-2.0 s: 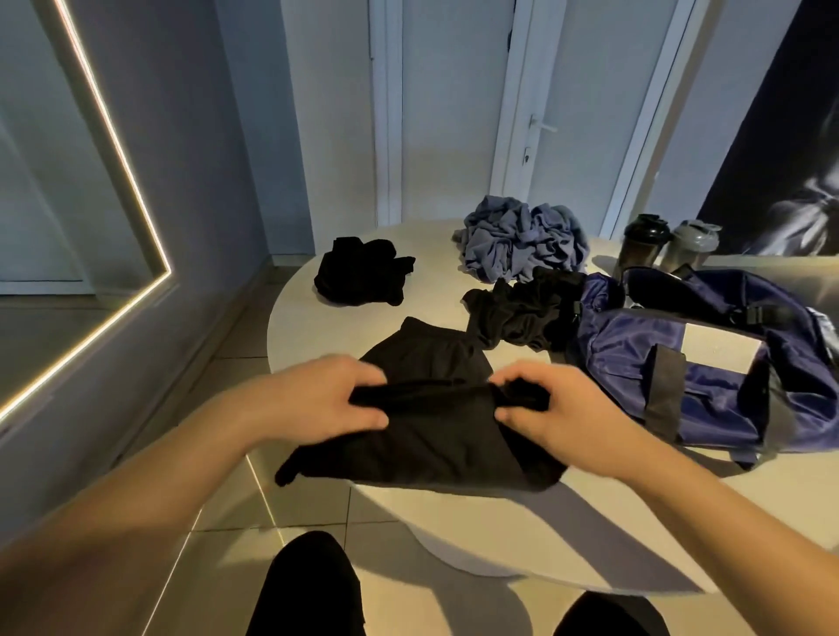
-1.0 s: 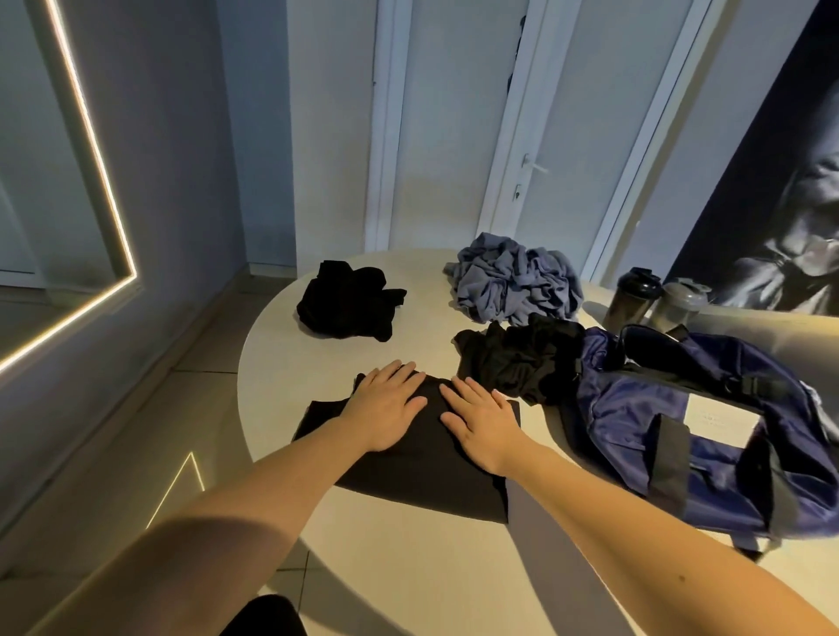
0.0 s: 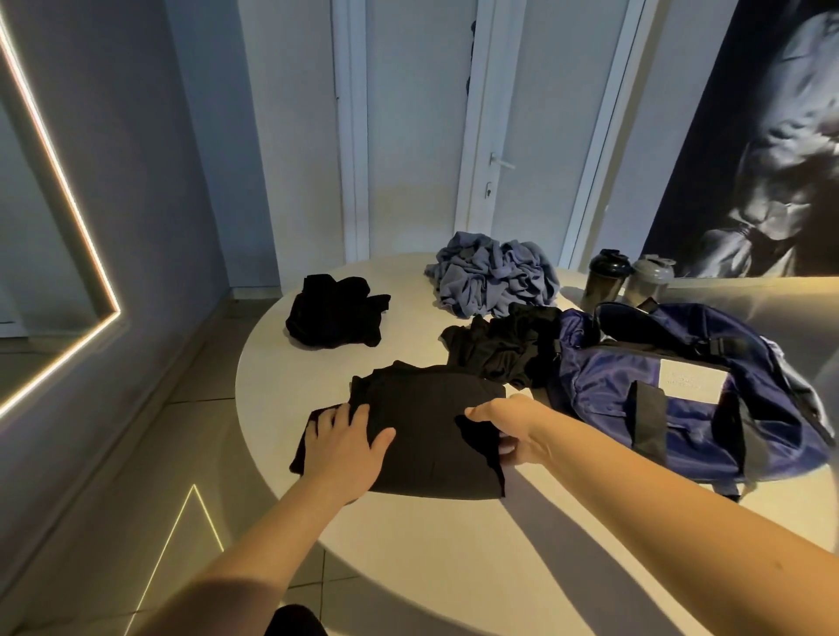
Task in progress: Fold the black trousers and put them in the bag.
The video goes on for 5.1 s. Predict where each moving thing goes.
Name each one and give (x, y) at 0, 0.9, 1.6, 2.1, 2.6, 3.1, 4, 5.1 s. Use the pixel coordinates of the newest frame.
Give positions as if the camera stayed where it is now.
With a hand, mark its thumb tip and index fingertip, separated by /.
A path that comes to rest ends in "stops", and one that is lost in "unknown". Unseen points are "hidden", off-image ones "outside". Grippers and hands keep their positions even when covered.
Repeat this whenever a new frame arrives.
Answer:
black trousers: (417, 435) (442, 424) (613, 370) (746, 361) (722, 324) (653, 393) (643, 389) (667, 396)
navy blue duffel bag: (688, 393) (688, 393) (688, 393) (646, 410) (666, 446) (665, 493) (676, 493) (679, 490)
left hand: (388, 423)/(365, 403) (434, 384)/(404, 377) (629, 292)/(623, 320) (643, 363)/(624, 353) (699, 424)/(673, 430) (702, 486)/(682, 465) (700, 500)/(678, 470) (678, 485)/(642, 461)
right hand: (467, 419)/(480, 419) (475, 395)/(491, 373) (623, 354)/(632, 318) (767, 347)/(780, 321) (746, 302)/(757, 276) (681, 402)/(677, 387) (672, 419)/(659, 378) (731, 446)/(736, 411)

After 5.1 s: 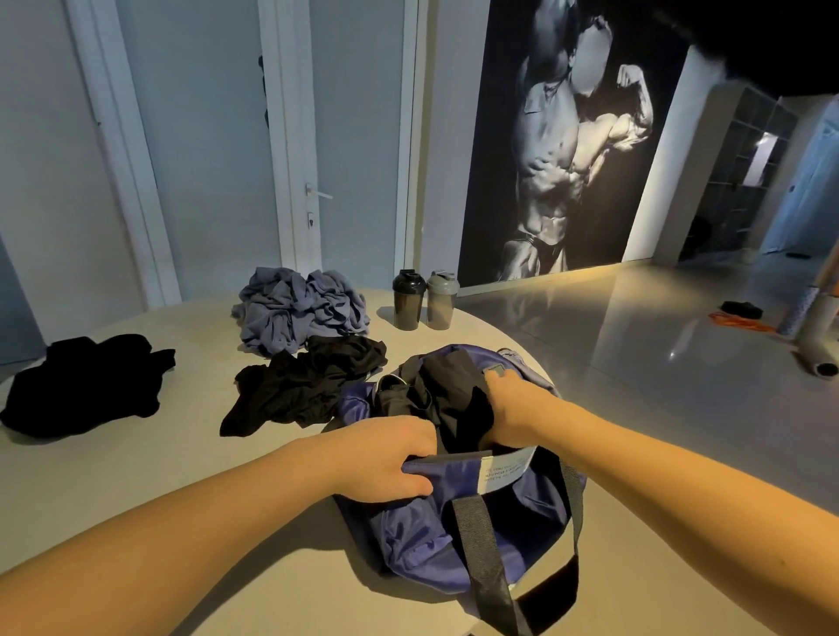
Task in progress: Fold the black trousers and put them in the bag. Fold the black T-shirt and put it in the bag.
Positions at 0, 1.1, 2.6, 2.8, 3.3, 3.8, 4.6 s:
black trousers: (446, 397) (427, 406) (430, 380) stops
navy blue duffel bag: (465, 479) (464, 469) (460, 449) (465, 423) (445, 415) (426, 412) (426, 412)
black T-shirt with gray stripes: (302, 383) (302, 383) (302, 383) (302, 383) (302, 383) (289, 380) (194, 509)
left hand: (434, 484)/(407, 470) (396, 382)/(389, 366) (401, 459)/(380, 437) (394, 430)/(376, 417) (322, 403)/(318, 390) (241, 431)/(229, 394) (53, 554)/(75, 530)
right hand: (486, 430)/(488, 399) (417, 405)/(408, 398) (450, 427)/(459, 438) (443, 410)/(453, 419) (383, 393)/(378, 373) (280, 416)/(295, 385) (200, 585)/(182, 552)

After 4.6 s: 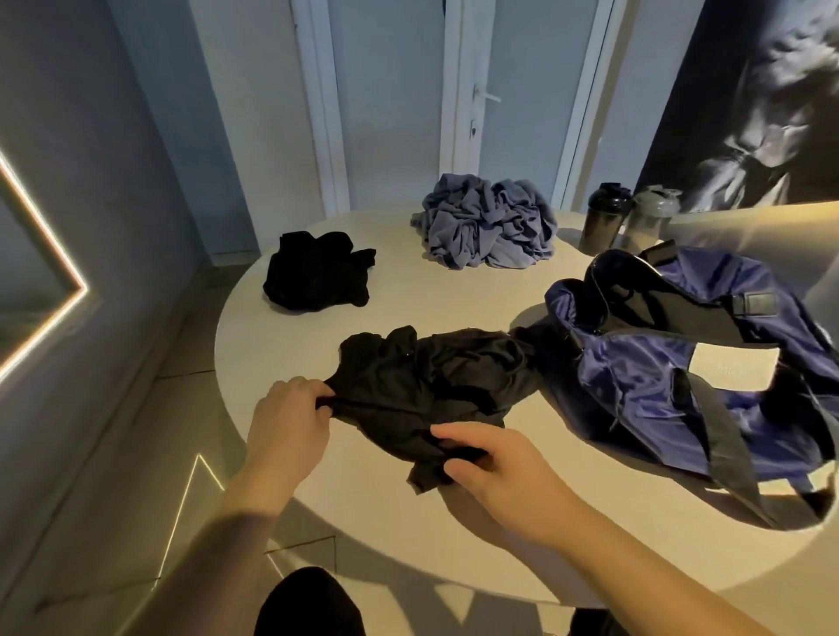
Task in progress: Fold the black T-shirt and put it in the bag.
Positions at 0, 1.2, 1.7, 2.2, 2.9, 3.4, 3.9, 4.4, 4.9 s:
black T-shirt with gray stripes: (426, 393) (425, 413) (426, 418) (377, 338) (324, 159) (346, 152) (356, 187) (368, 162) (401, 166)
left hand: (322, 401)/(332, 387) (443, 434)/(426, 376) (378, 324)/(386, 324) (310, 94)/(322, 129) outside unknown
right hand: (446, 460)/(428, 429) (519, 434)/(554, 389) (522, 387)/(518, 390) (488, 298)/(489, 249) outside outside outside outside unknown

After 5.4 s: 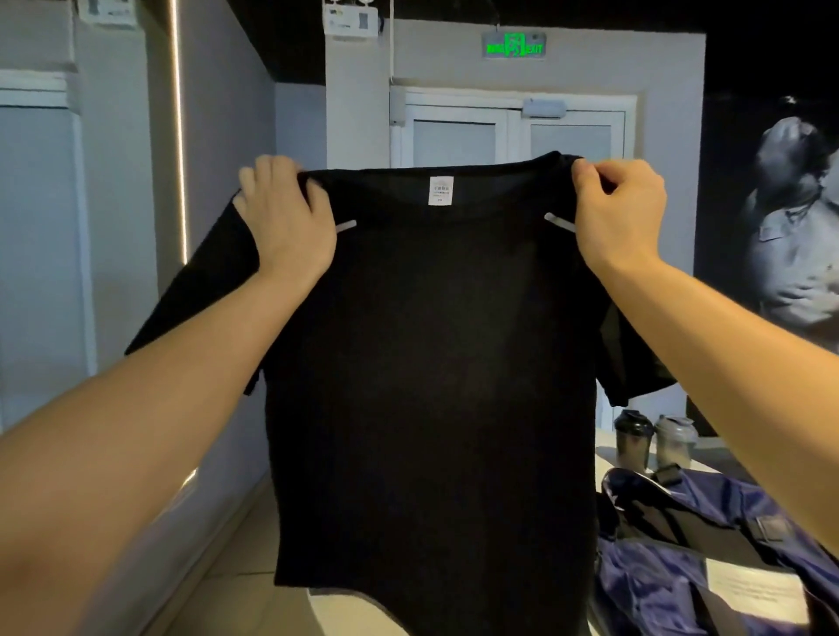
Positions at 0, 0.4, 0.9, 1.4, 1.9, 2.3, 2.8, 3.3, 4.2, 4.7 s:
black T-shirt with gray stripes: (433, 400) (428, 444) (429, 468) (424, 372) (422, 433) (425, 517) (438, 546) (426, 557) (411, 536) (398, 557)
left hand: (301, 177)/(301, 173) (337, 262)/(335, 257) (343, 310)/(346, 307) (302, 167)/(301, 159) (341, 272)/(336, 268) (365, 389)/(362, 387) (384, 434)/(378, 427) (380, 443)/(372, 437) (371, 442)/(357, 456) (378, 461)/(373, 467)
right hand: (583, 159)/(574, 199) (533, 251)/(537, 279) (518, 303)/(510, 322) (549, 158)/(555, 196) (512, 266)/(509, 287) (490, 382)/(488, 396) (485, 441)/(486, 451) (462, 475)/(465, 469) (413, 477)/(415, 479) (398, 448)/(404, 443)

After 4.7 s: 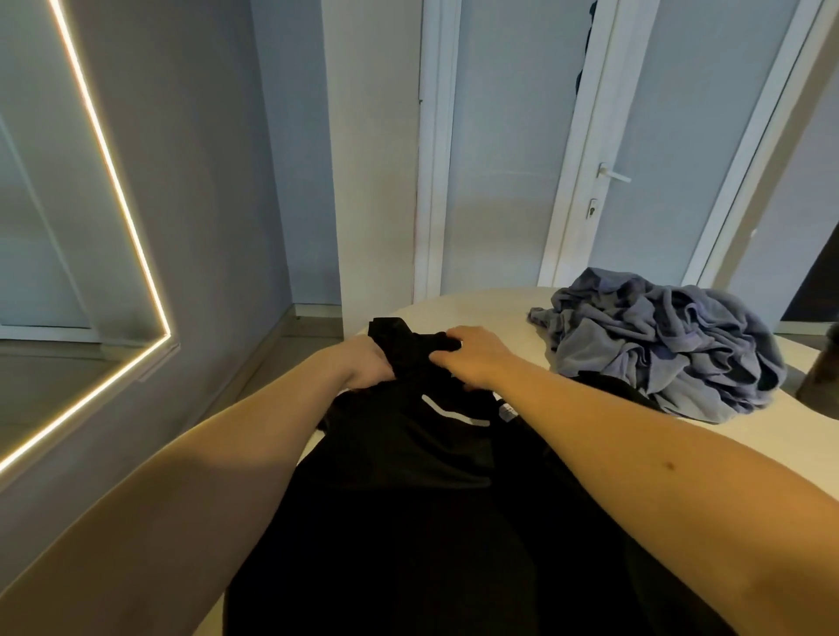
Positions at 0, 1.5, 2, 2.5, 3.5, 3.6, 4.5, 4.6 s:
black T-shirt with gray stripes: (426, 518) (444, 496) (449, 496) (486, 512) outside outside outside outside
small crumpled black garment: (413, 351) (502, 339) (527, 319) (527, 327) stops
left hand: (398, 371)/(389, 376) (351, 343)/(361, 327) (425, 410)/(407, 397) (421, 391)/(390, 368) outside outside outside outside
right hand: (434, 351)/(443, 341) (528, 321)/(538, 279) (503, 345)/(508, 350) (547, 430)/(572, 407) outside outside outside outside

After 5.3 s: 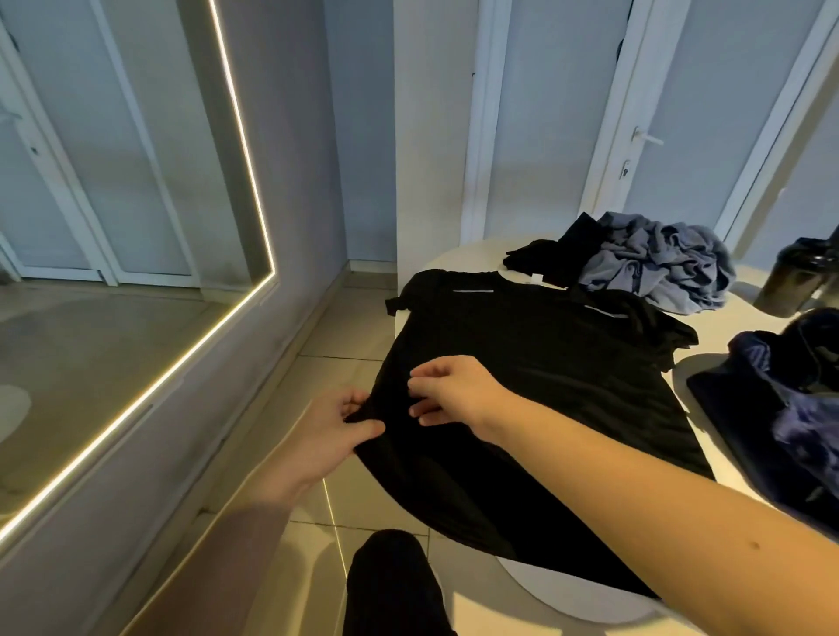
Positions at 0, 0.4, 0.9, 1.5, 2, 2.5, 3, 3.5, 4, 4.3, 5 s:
black T-shirt with gray stripes: (524, 407) (554, 415) (565, 413) (560, 420) (533, 380) (533, 372) (548, 378) (547, 377) (551, 375) (551, 384) (572, 416)
left hand: (383, 425)/(383, 409) (439, 420)/(458, 397) (553, 505)/(543, 489) (435, 356)/(432, 371) (408, 307)/(397, 322) (470, 256)/(472, 237) (474, 284)/(474, 283) (484, 291)/(477, 294) (491, 275)/(483, 281) (496, 285)/(485, 281) (477, 462)/(466, 450)
right hand: (408, 383)/(408, 377) (447, 378)/(444, 378) (510, 429)/(519, 427) (497, 362)/(509, 365) (444, 307)/(440, 295) (479, 224)/(461, 256) (555, 284)/(558, 287) (562, 290)/(563, 287) (563, 297)/(566, 298) (568, 295)/(575, 278) (524, 455)/(543, 444)

